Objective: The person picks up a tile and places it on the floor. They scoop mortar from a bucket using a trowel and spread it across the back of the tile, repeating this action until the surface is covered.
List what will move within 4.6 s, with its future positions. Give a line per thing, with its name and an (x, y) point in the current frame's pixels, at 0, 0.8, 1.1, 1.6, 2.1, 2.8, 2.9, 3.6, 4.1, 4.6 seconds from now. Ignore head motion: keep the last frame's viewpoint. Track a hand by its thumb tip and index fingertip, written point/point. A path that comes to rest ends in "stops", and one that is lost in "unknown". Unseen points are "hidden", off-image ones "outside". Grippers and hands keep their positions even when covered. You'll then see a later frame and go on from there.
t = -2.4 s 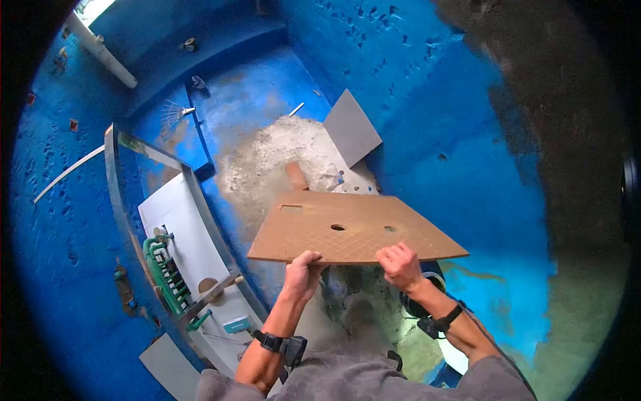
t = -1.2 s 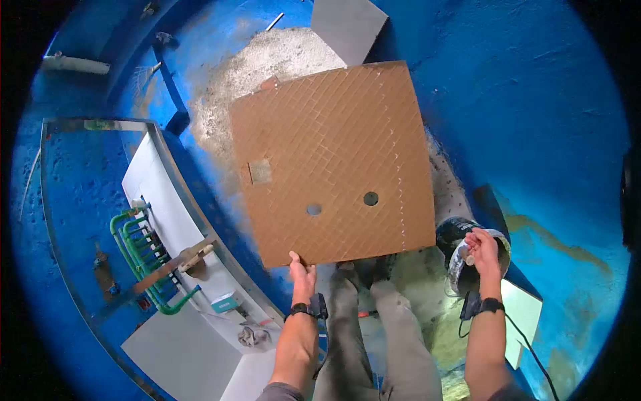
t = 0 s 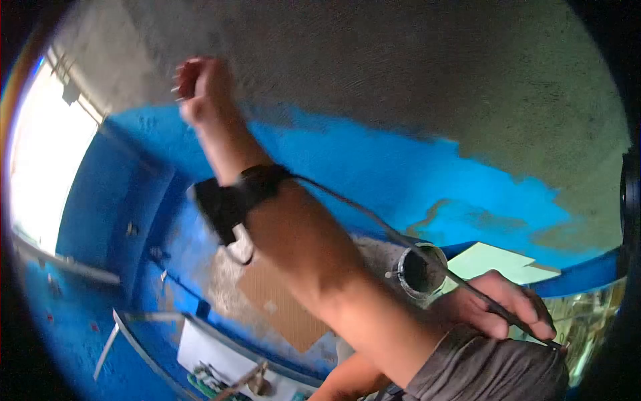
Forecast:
left hand: (541, 328)/(554, 295) (527, 353)/(531, 344) unknown
right hand: (309, 86)/(300, 83) (405, 135)/(403, 130) (451, 172)/(449, 172) (474, 201)/(478, 203) (593, 309)/(586, 305) (468, 264)/(466, 266) (473, 244)/(472, 247) (526, 366)/(524, 358) unknown

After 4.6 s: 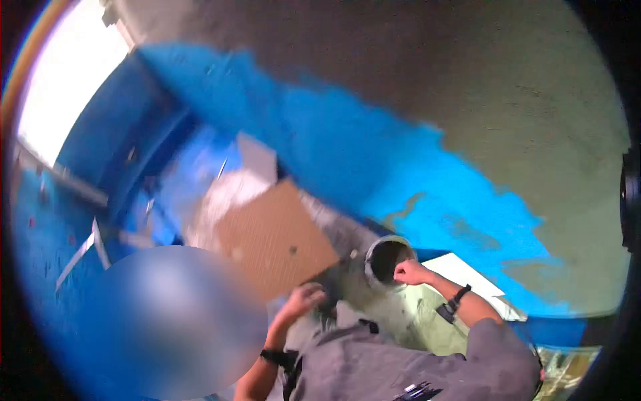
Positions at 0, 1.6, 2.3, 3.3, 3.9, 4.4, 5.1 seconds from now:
wooden-handled trowel: hidden hidden (342, 239) (399, 240) (394, 259) (377, 246) (390, 258)
left hand: (322, 293)/(321, 288) (271, 291)/(266, 296) (286, 302)/(278, 303) (320, 317)/(311, 317) (318, 317)/(309, 318) (317, 306)/(309, 307) (318, 314)/(311, 314)
right hand: (395, 277)/(397, 276) (277, 191)/(276, 183) (341, 185)/(332, 176) (409, 258)/(409, 255) (408, 274)/(409, 275) (382, 255)/(387, 256) (397, 273)/(399, 272)

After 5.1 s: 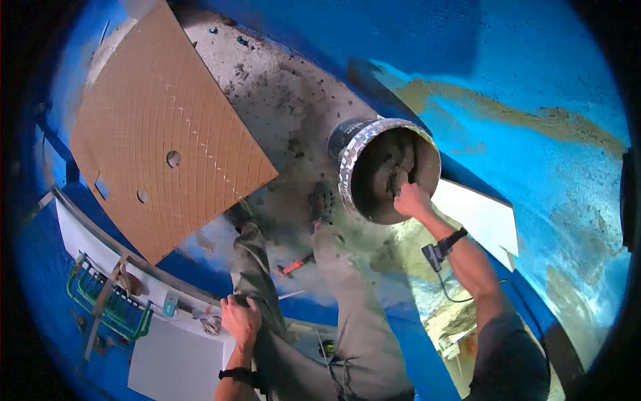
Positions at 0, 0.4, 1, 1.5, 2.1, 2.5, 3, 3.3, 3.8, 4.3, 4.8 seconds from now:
wooden-handled trowel: (402, 182) (378, 192) (395, 201) (407, 242) (85, 170) (143, 204) (398, 173) (383, 178) (400, 190) (417, 212) (296, 277)
left hand: (247, 299)/(235, 299) (244, 299)/(232, 299) (244, 298)/(233, 298) (242, 305)/(231, 304) (223, 310)/(219, 310) (232, 308)/(224, 308) (244, 304)/(232, 304) (243, 301)/(232, 301) (252, 300)/(241, 300) (248, 302)/(236, 302) (230, 310)/(224, 310)
right hand: (402, 200)/(406, 196) (368, 198)/(375, 206) (386, 206)/(388, 217) (410, 234)/(414, 244) (139, 157)/(140, 145) (289, 203)/(295, 177) (393, 191)/(398, 191) (373, 180)/(375, 187) (388, 197)/(391, 206) (412, 219)/(414, 226) (355, 254)/(360, 259)

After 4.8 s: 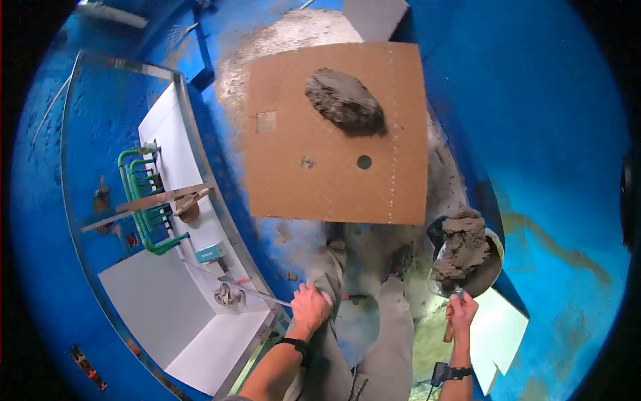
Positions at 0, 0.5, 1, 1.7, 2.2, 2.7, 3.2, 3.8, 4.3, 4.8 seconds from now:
wooden-handled trowel: (457, 281) (346, 151) (393, 122) (480, 262) (470, 267) (473, 282) (465, 296) (465, 297) (444, 281) (329, 206)
left hand: (322, 295)/(312, 292) (305, 291)/(298, 289) (310, 291)/(302, 290) (333, 296)/(324, 291) (343, 291)/(332, 287) (342, 294)/(331, 290) (338, 297)/(327, 293) (333, 296)/(322, 292) (324, 298)/(314, 295) (313, 300)/(306, 300)
right hand: (453, 295)/(453, 300) (345, 172)/(348, 173) (393, 163)/(402, 149) (471, 273)/(474, 275) (464, 271)/(462, 276) (466, 291)/(465, 297) (458, 307)/(456, 313) (461, 306)/(459, 311) (444, 297)/(444, 298) (343, 224)/(343, 213)

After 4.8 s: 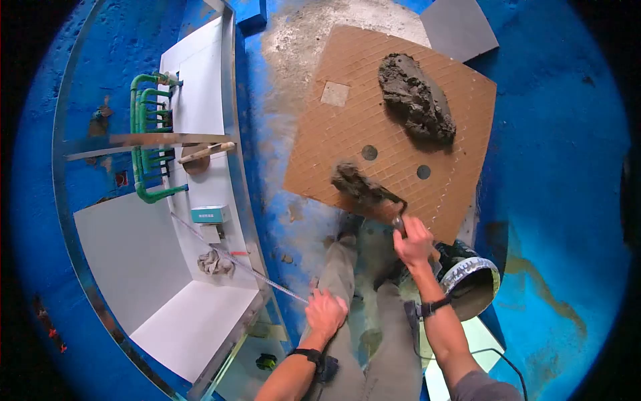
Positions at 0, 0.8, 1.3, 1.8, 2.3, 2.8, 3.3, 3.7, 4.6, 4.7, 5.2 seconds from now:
wooden-handled trowel: (391, 208) (494, 292) (480, 304) (473, 302) (479, 321) (466, 258) (430, 122) (447, 120) (428, 105) (398, 89) (379, 89)
left hand: (339, 300)/(327, 297) (355, 302)/(341, 296) (363, 302)/(354, 295) (367, 301)/(356, 296) (363, 303)/(351, 296) (350, 296)/(337, 290) (336, 280)/(321, 274) (340, 280)/(322, 275) (309, 250)/(292, 245) (301, 244)/(286, 242) (287, 234)/(276, 236)
right hand: (400, 230)/(405, 219) (481, 321)/(489, 314) (473, 312)/(474, 313) (469, 310)/(467, 315) (470, 335)/(468, 338) (442, 276)/(449, 277) (428, 129)/(430, 142) (460, 137)/(463, 136) (429, 113)/(427, 119) (404, 97)/(403, 104) (394, 100)/(405, 101)

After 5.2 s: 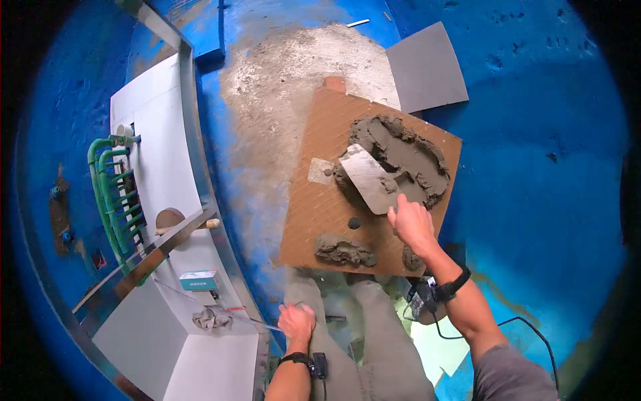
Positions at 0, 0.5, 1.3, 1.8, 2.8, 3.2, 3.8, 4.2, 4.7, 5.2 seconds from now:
wooden-handled trowel: (381, 195) (390, 192) (393, 200) (390, 172) (447, 176) (460, 183) (449, 226) (445, 240) (443, 241) (451, 262)
left hand: (304, 308)/(292, 309) (301, 307)/(290, 308) (304, 306)/(292, 306) (304, 306)/(292, 306) (307, 301)/(295, 300) (312, 299)/(299, 299) (323, 301)/(310, 301) (318, 303)/(305, 302) (310, 304)/(299, 303) (325, 320)/(312, 319)
right hand: (395, 210)/(402, 207) (403, 207)/(406, 206) (408, 217)/(409, 210) (390, 180)/(391, 184) (447, 192)/(449, 193) (468, 197)/(469, 197) (454, 237)/(455, 241) (450, 254)/(451, 253) (449, 255)/(449, 255) (463, 269)/(465, 266)

